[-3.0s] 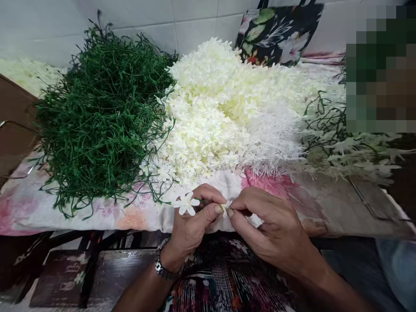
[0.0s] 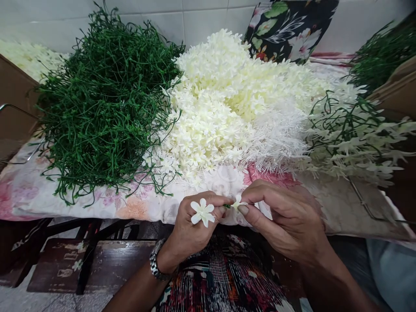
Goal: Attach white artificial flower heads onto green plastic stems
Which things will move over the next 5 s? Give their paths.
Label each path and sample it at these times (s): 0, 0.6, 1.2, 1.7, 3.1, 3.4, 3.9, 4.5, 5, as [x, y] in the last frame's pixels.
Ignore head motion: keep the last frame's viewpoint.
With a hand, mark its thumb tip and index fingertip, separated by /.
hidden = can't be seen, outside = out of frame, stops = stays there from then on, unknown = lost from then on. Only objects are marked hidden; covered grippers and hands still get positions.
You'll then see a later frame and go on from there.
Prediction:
green stem with white flower: [205, 211] [214, 211] [220, 211] [223, 209] [215, 207] [216, 208] [214, 203] [207, 205] [210, 204]
white flower head: [237, 205] [230, 202] [227, 200] [227, 197] [228, 203] [226, 203] [224, 198] [225, 204] [224, 202]
left hand: [227, 204]/[238, 208] [219, 208]/[230, 219] [215, 210]/[220, 222] [214, 210]/[221, 220] [221, 205]/[222, 221] [221, 204]/[219, 222] [216, 204]/[221, 216] [220, 204]/[224, 213] [219, 202]/[219, 216]
right hand: [244, 203]/[243, 212] [235, 204]/[232, 209] [232, 203]/[231, 209] [234, 200]/[231, 208] [225, 203]/[230, 209] [224, 203]/[229, 209] [222, 201]/[228, 207] [227, 203]/[228, 206] [225, 201]/[226, 205]

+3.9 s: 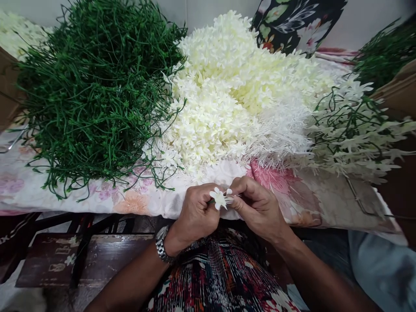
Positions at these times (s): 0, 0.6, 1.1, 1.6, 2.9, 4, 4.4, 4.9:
green stem with white flower: [218, 198] [212, 200] [214, 199] [215, 199] [216, 200] [218, 206] [219, 204] [206, 192]
white flower head: [229, 193] [231, 199] [229, 197] [234, 198] [234, 200] [238, 202] [232, 197] [229, 194]
left hand: [220, 199]/[225, 211] [225, 199]/[229, 208] [224, 197]/[224, 212] [224, 196]/[231, 202] [234, 197]/[230, 210] [245, 205]/[233, 221] [232, 201]/[223, 220] [226, 193]/[224, 204]
right hand: [226, 196]/[232, 202] [232, 199]/[233, 201] [230, 196]/[230, 200] [234, 199]/[229, 194] [235, 197]/[232, 201] [239, 204]/[238, 201] [233, 202]/[227, 193] [236, 199]/[233, 181]

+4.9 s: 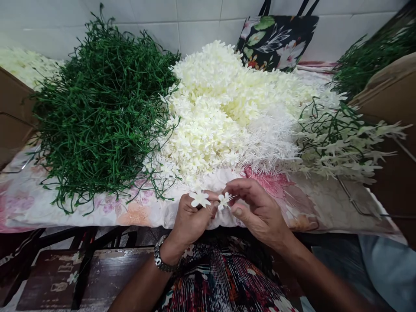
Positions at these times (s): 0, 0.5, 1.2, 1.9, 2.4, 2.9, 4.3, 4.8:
green stem with white flower: [203, 200] [210, 199] [376, 134] hidden hidden hidden hidden hidden
white plastic stamen: hidden hidden hidden hidden hidden [221, 192] [212, 210] [240, 194]
left hand: [221, 200]/[221, 211] [221, 198]/[221, 198] [198, 194]/[207, 183] [178, 195]/[189, 192] [162, 200]/[173, 197] [183, 194]/[192, 198] [208, 208]/[210, 216] [216, 186]/[222, 190]
right hand: [230, 205]/[228, 188] [243, 212]/[239, 209] [401, 130]/[379, 131] [259, 188]/[250, 187] [201, 188]/[202, 194] [228, 191]/[224, 195] [218, 214]/[206, 202] [246, 195]/[246, 200]

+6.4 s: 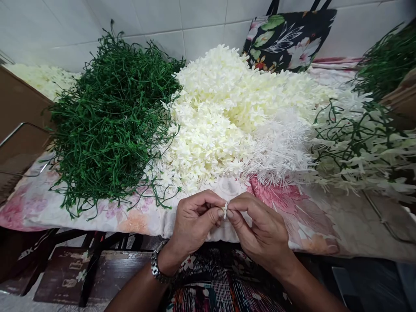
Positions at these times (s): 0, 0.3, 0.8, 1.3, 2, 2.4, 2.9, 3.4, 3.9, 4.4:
white flower head: [225, 210] [228, 217] [226, 214] [224, 215] [222, 216] [221, 216] [222, 214] [220, 211] [211, 186] [232, 190]
green plastic stem: hidden hidden [160, 192] [155, 192] [139, 200] [194, 185] [167, 191] [169, 191] [170, 186] [162, 189]
green plastic stem: [163, 194] [163, 194] [163, 187] [163, 178] [149, 232] [185, 218] [179, 200] [180, 199] [196, 185] [211, 180]
left hand: [228, 209]/[228, 209] [232, 214]/[230, 219] [165, 200]/[173, 207] [156, 202]/[159, 201] [147, 205]/[152, 207] [196, 187]/[201, 191] [169, 197]/[170, 198] [173, 198]/[172, 204] [175, 191]/[173, 197] [168, 189]/[164, 194]
right hand: [230, 209]/[228, 215] [230, 215]/[224, 210] [232, 212]/[230, 215] [228, 214]/[227, 217] [228, 214]/[226, 219] [228, 213]/[226, 218] [229, 213]/[227, 216] [224, 209]/[223, 214] [216, 184]/[216, 193] [239, 189]/[236, 194]

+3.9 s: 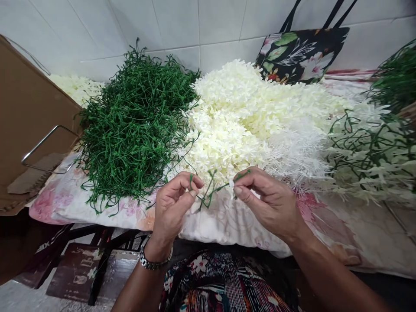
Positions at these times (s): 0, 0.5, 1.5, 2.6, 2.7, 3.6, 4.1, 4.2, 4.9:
white flower head: [232, 188] [250, 193] [246, 210] [246, 214] [246, 215] [239, 216] [244, 211] [244, 211] [240, 215]
green plastic stem: [194, 185] [186, 188] [232, 208] [239, 216] [239, 216] [238, 213] [237, 211] [238, 211] [237, 217]
green plastic stem: [216, 187] [229, 182] stops
left hand: [198, 191]/[197, 196] [192, 189]/[188, 193] [230, 207]/[236, 209] [236, 213]/[245, 224] [236, 213]/[245, 225] [232, 213]/[239, 225] [234, 209]/[242, 216] stops
right hand: [236, 187]/[237, 195] [257, 193]/[254, 197] [248, 206]/[248, 214] [249, 213]/[250, 218] [249, 212]/[250, 219] [240, 211]/[245, 222] [254, 213]/[247, 206] [257, 211]/[251, 200] [241, 211]/[242, 218]

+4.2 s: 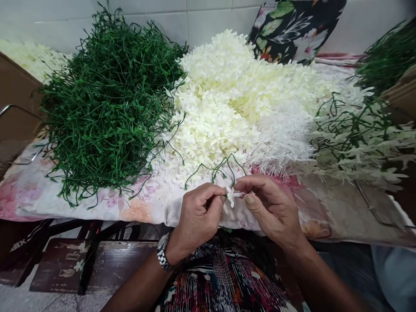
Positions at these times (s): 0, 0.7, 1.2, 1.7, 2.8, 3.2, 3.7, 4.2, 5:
white flower head: [230, 196] [226, 200] [218, 188] [213, 200] [199, 167] [192, 150] [197, 175] [201, 177] [223, 204]
green plastic stem: [224, 196] [223, 202] [223, 206] hidden [218, 137] [206, 150] [210, 171] [218, 181] [228, 193]
white flower head: hidden hidden hidden hidden [229, 135] [234, 155] [238, 174] [236, 182] [238, 192]
white plastic stamen: hidden hidden hidden hidden hidden [256, 160] [245, 172] [241, 179] hidden
left hand: [221, 195]/[228, 203] [221, 197]/[228, 204] [212, 185]/[214, 184] [227, 200]/[237, 202] [222, 138]/[237, 135] [239, 149]/[223, 154] [235, 169]/[230, 173] [235, 175]/[232, 179] [219, 200]/[238, 182]
right hand: [243, 195]/[237, 185] [227, 196]/[228, 202] [234, 211]/[227, 210] [235, 204]/[225, 204] [294, 154]/[283, 139] [266, 164]/[260, 166] [246, 174]/[237, 164] [242, 181]/[230, 168] [248, 188]/[246, 196]

